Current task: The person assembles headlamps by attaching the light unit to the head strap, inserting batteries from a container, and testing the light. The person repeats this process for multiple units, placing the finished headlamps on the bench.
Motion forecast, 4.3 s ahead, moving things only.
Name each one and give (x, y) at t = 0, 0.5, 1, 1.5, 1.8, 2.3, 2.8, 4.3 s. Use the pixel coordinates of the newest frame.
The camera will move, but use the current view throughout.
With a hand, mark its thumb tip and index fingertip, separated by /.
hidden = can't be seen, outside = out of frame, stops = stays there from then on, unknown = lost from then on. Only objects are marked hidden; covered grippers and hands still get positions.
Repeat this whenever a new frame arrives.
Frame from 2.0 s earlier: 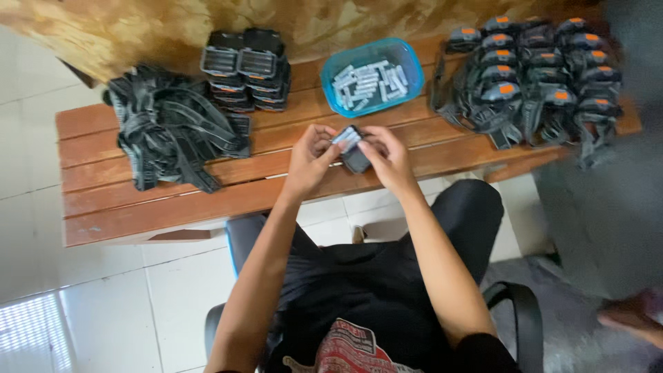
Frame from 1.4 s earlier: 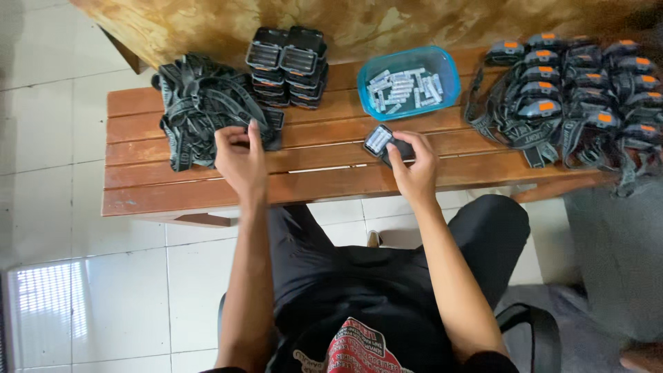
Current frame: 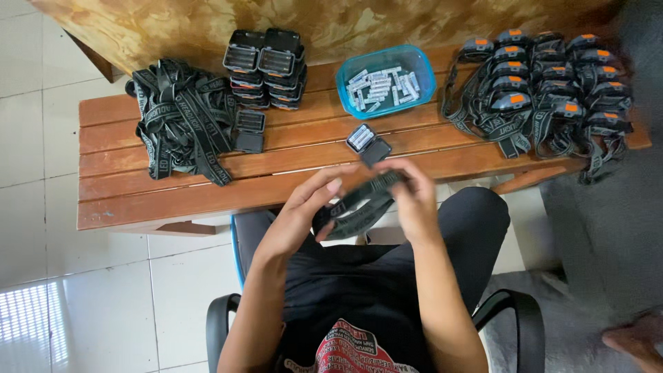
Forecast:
black LED headlight strap: (358, 205) (394, 204) (383, 214) (392, 229) (394, 212) (370, 206) (379, 203) (381, 205)
left hand: (336, 184)/(356, 169) (349, 201)/(366, 196) (360, 212)/(371, 178) (374, 210)/(380, 190) (384, 232)/(385, 212) (359, 186)/(361, 184) (358, 187)/(357, 189) (355, 210)/(353, 199)
right hand: (387, 184)/(376, 166) (433, 177)/(434, 165) (405, 214)/(394, 202) (399, 222)/(394, 226) (440, 192)/(433, 189) (390, 231)/(382, 203) (412, 203)/(412, 187) (430, 191)/(419, 187)

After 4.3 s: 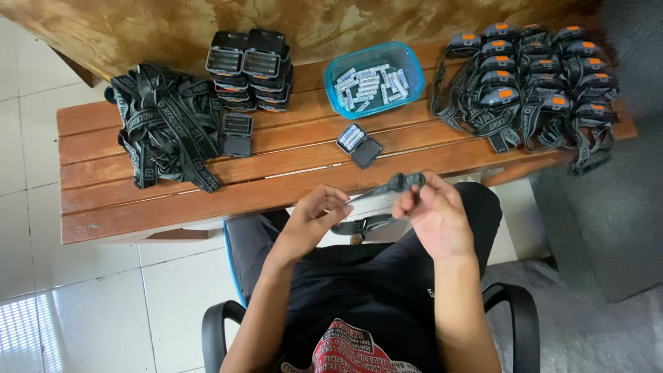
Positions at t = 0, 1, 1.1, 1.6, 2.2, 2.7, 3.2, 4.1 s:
black LED headlight strap: (375, 205) (365, 194) (358, 205) (369, 208) (362, 206) (362, 187) (374, 188) (369, 187)
left hand: (349, 212)/(346, 200) (363, 213)/(366, 182) (371, 222)/(376, 187) (342, 223)/(340, 182) (332, 185)/(332, 172) (345, 180)/(340, 170) (337, 190)/(335, 167) (325, 171)/(322, 158)
right hand: (423, 190)/(412, 186) (408, 188)/(411, 183) (398, 199)/(403, 179) (419, 195)/(409, 183) (375, 220)/(379, 216) (373, 209)/(387, 158) (421, 183)/(425, 166) (388, 204)/(387, 186)

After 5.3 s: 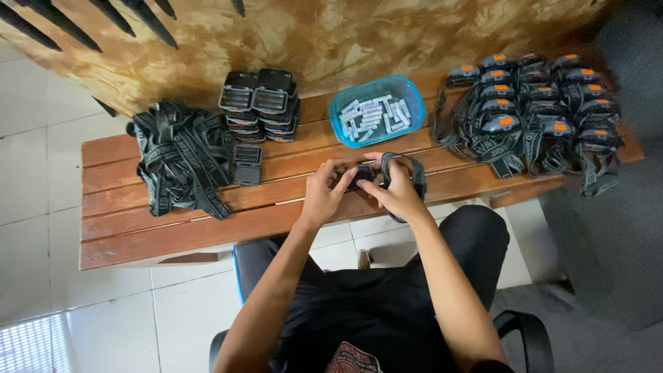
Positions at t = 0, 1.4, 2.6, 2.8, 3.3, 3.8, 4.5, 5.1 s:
black headlamp unit with orange button: (358, 176) (363, 172) (360, 176) (353, 171) (347, 180) (336, 189) (344, 189) (352, 183)
black LED headlight strap: (407, 182) (405, 183) (407, 184) (408, 185) (397, 181) (379, 179) (388, 179) (365, 203)
left hand: (358, 173)/(354, 163) (359, 175)/(357, 160) (355, 176)/(349, 164) (351, 172)/(343, 156) (351, 177)/(354, 166) (358, 195)/(355, 182) (347, 184)/(344, 170) (347, 171)/(356, 165)
right hand: (361, 184)/(365, 158) (366, 178)/(364, 160) (372, 169)/(367, 160) (384, 165)/(370, 161) (369, 182)/(366, 160) (400, 169)/(401, 158) (431, 175)/(431, 162) (364, 187)/(364, 181)

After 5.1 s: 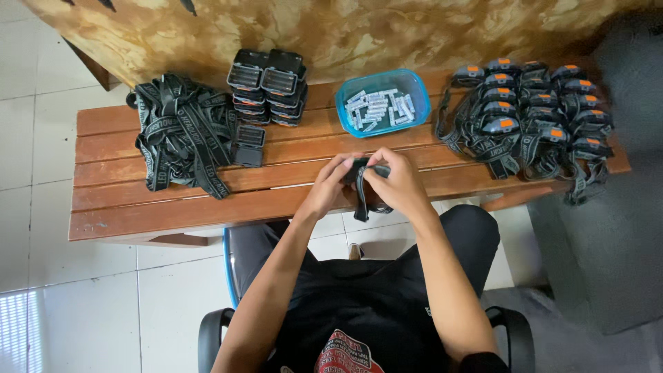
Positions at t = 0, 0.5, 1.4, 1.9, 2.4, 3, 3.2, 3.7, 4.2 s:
black headlamp unit with orange button: (356, 171) (353, 173) (354, 168) (358, 171) (355, 170) (355, 172) (354, 173) (357, 169) (382, 161)
left hand: (352, 159)/(361, 154) (369, 183)/(366, 153) (363, 173)/(362, 153) (360, 161)/(365, 162) (364, 175)/(362, 153) (360, 167)/(365, 161) (352, 156)/(362, 161) (353, 159)/(362, 160) (374, 181)/(365, 157)
right hand: (368, 175)/(369, 169) (369, 165)/(363, 158) (373, 172)/(373, 185) (379, 166)/(377, 171) (373, 174)/(373, 183) (376, 172)/(374, 177) (373, 171)/(374, 176) (368, 171)/(372, 160) (385, 171)/(392, 148)

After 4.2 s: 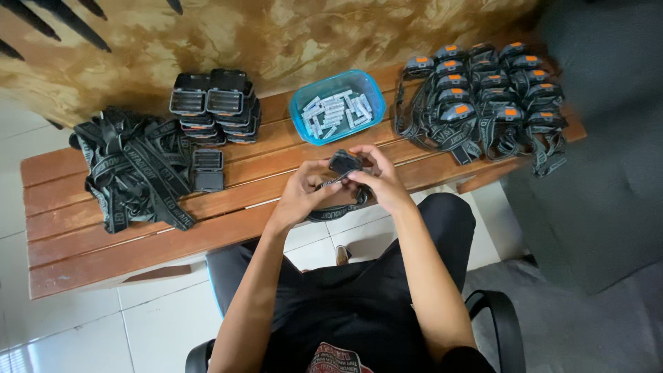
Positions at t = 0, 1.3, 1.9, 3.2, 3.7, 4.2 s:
black headlamp unit with orange button: (345, 165) (407, 166) (385, 205) (373, 225) (381, 241) (369, 247)
black LED headlight strap: (342, 202) (340, 207) (336, 246) (331, 248) (328, 255) (326, 255)
left hand: (339, 187)/(328, 163) (298, 231)/(296, 197) (328, 257)/(321, 223) (332, 236)/(335, 217) (335, 247)/(340, 239) (335, 241)/(337, 234)
right hand: (349, 175)/(353, 150) (392, 186)/(417, 129) (376, 238)/(380, 174) (363, 249)/(367, 203) (358, 257)/(370, 226) (360, 262)/(357, 231)

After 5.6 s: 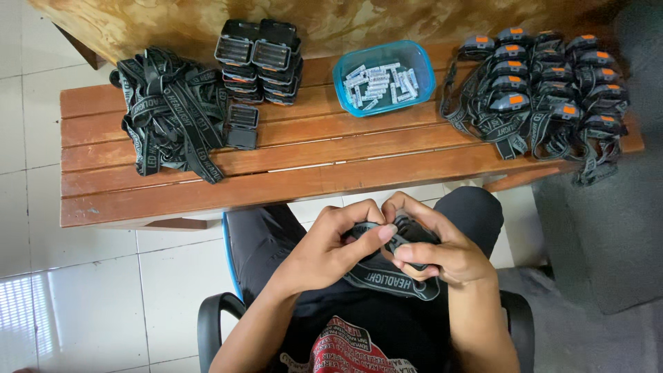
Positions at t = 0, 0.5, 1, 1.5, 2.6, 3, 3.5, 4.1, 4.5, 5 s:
black headlamp unit with orange button: (410, 240) (407, 201) (413, 196) (418, 199) (451, 171) (441, 170) (445, 162) (407, 169) (433, 164) (419, 186)
black LED headlight strap: (383, 265) (382, 232) (389, 230) (388, 232) (383, 190) (372, 185) (376, 165) (370, 177) (390, 178) (367, 200)
left hand: (393, 230)/(378, 247) (383, 185)/(376, 200) (384, 179)/(379, 202) (381, 184)/(374, 209) (358, 201)/(360, 189) (348, 178)/(340, 164) (327, 163)/(322, 133) (392, 201)/(386, 193) (388, 210)/(393, 200) (339, 178)/(349, 166)
right hand: (397, 251)/(383, 223) (398, 203)/(385, 175) (402, 189)/(388, 173) (403, 204)/(389, 175) (422, 177)/(447, 157) (411, 180)/(430, 152) (443, 148)/(447, 136) (399, 169)/(405, 144) (436, 158)/(432, 138) (418, 190)/(406, 163)

